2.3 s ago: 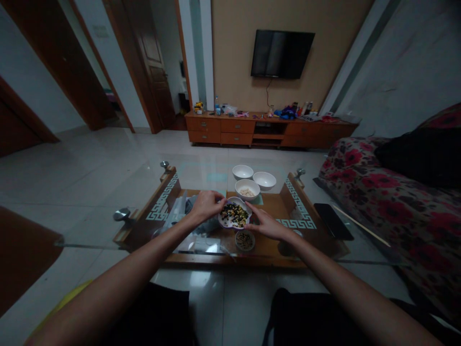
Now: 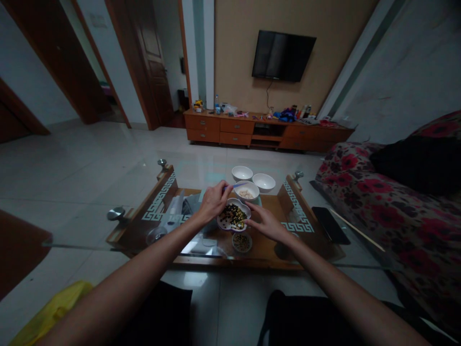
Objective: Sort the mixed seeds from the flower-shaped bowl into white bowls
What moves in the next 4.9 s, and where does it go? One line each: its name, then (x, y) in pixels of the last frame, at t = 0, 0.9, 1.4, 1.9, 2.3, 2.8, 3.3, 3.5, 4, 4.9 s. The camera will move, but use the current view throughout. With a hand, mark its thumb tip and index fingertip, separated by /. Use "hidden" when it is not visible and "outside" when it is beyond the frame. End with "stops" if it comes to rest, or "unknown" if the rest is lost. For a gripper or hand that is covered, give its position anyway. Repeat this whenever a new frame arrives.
purple tweezers: (236, 185) (259, 189) (259, 199) (250, 207) (248, 217) (248, 211) (241, 218) (241, 219) (264, 194) (242, 218)
left hand: (231, 187)/(232, 191) (206, 223)/(204, 206) (211, 212)/(209, 201) (211, 230)/(210, 225) (225, 232)/(209, 230) (229, 242)/(222, 205) stops
right hand: (243, 221)/(241, 201) (259, 194)/(256, 197) (260, 202)/(258, 206) (255, 211)/(250, 208) (252, 215)/(247, 216) (246, 209)/(245, 212) (241, 220)/(240, 222) (243, 221)/(241, 222) (261, 196)/(260, 196) (242, 224)/(239, 224)

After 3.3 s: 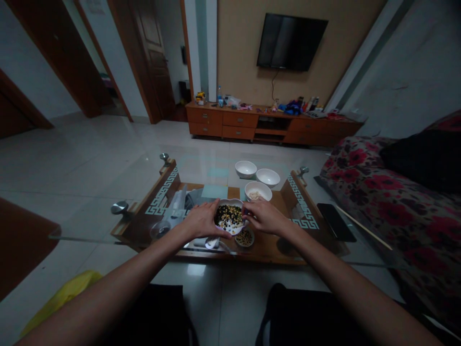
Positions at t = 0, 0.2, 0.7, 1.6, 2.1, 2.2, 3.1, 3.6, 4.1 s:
purple tweezers: (244, 213) (244, 214) (269, 189) (245, 214) (244, 213) (244, 213) (268, 190) (268, 197) (251, 204)
right hand: (245, 216)/(243, 217) (247, 216)/(244, 217) (266, 192)/(264, 192) (246, 219)/(242, 220) (245, 218)/(243, 218) (245, 218)/(243, 219) (270, 191)/(267, 191) (270, 197)/(269, 196) (256, 214)/(250, 215)

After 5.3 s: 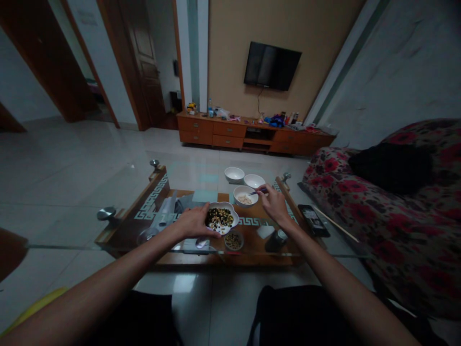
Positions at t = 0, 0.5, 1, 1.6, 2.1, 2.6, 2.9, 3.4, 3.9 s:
purple tweezers: (256, 192) (253, 198) hidden hidden hidden (296, 193) (263, 192) (254, 197) (244, 204)
white bowl with pale seeds: (246, 196) (245, 196) (245, 195) (296, 187) (301, 190) stops
plain white bowl: (254, 182) (254, 182) (254, 182) (254, 182) (254, 182) (254, 182) (253, 184) (248, 191) (238, 196)
left hand: (220, 237)/(211, 205) (219, 236)/(212, 205) (219, 236)/(213, 204) (219, 238)/(212, 207) (218, 238)/(212, 205) (215, 236)/(214, 206) (203, 233)/(206, 214) (202, 222)/(204, 215) (204, 220)/(202, 218)
right hand: (258, 192)/(255, 191) (254, 205)/(250, 201) (254, 205)/(251, 205) (297, 195)/(296, 194) (303, 197)/(303, 197) (290, 194)/(290, 190) (262, 194)/(260, 186) (256, 200)/(254, 199) (246, 205)/(244, 204)

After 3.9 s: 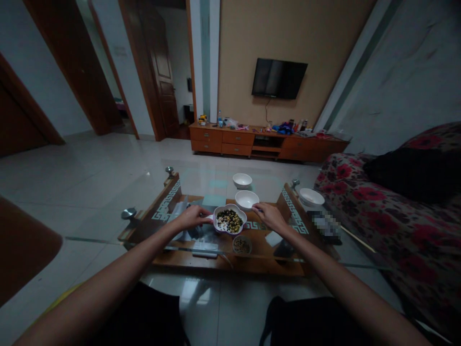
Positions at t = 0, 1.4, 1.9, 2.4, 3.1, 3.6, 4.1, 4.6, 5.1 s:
purple tweezers: (253, 209) (256, 205) (234, 210) (234, 214) stops
left hand: (214, 222)/(212, 220) (304, 336)/(334, 335) unknown
right hand: (254, 209)/(252, 209) (257, 190)/(252, 202) (233, 210)/(234, 213) (238, 217)/(234, 218) (238, 221)/(234, 221) (235, 219)/(233, 219) stops

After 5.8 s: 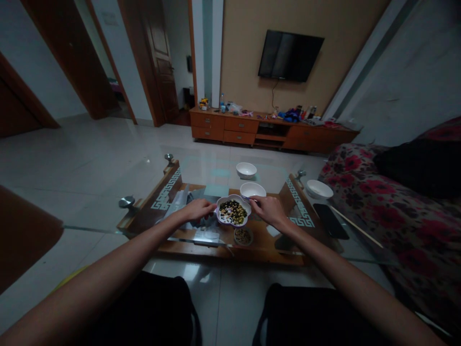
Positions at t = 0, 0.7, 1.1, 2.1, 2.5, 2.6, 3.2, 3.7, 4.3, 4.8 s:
purple tweezers: (249, 198) (236, 205) (234, 205) (238, 200) (257, 193) (255, 194) (234, 206) (236, 205) (249, 198) (232, 207)
right hand: (251, 201)/(247, 201) (237, 206)/(236, 207) (237, 207)/(237, 209) (241, 203)/(239, 201) (258, 196)/(258, 194) (256, 197)/(256, 195) (234, 206)/(235, 207) (237, 204)/(238, 205) (248, 200)/(247, 201) (232, 208)/(231, 209)

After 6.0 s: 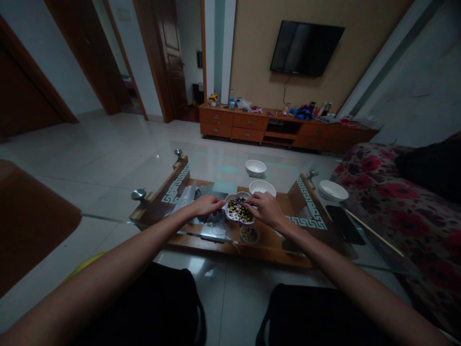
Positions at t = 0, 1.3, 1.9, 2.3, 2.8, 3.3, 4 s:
purple tweezers: (246, 203) (261, 193) (241, 206) (241, 205) (270, 192) (261, 195) (271, 192)
right hand: (247, 203)/(245, 204) (259, 194)/(258, 195) (242, 208)/(240, 209) (243, 206)/(242, 208) (273, 192)/(272, 194) (263, 193)/(263, 194) (274, 195)/(272, 194)

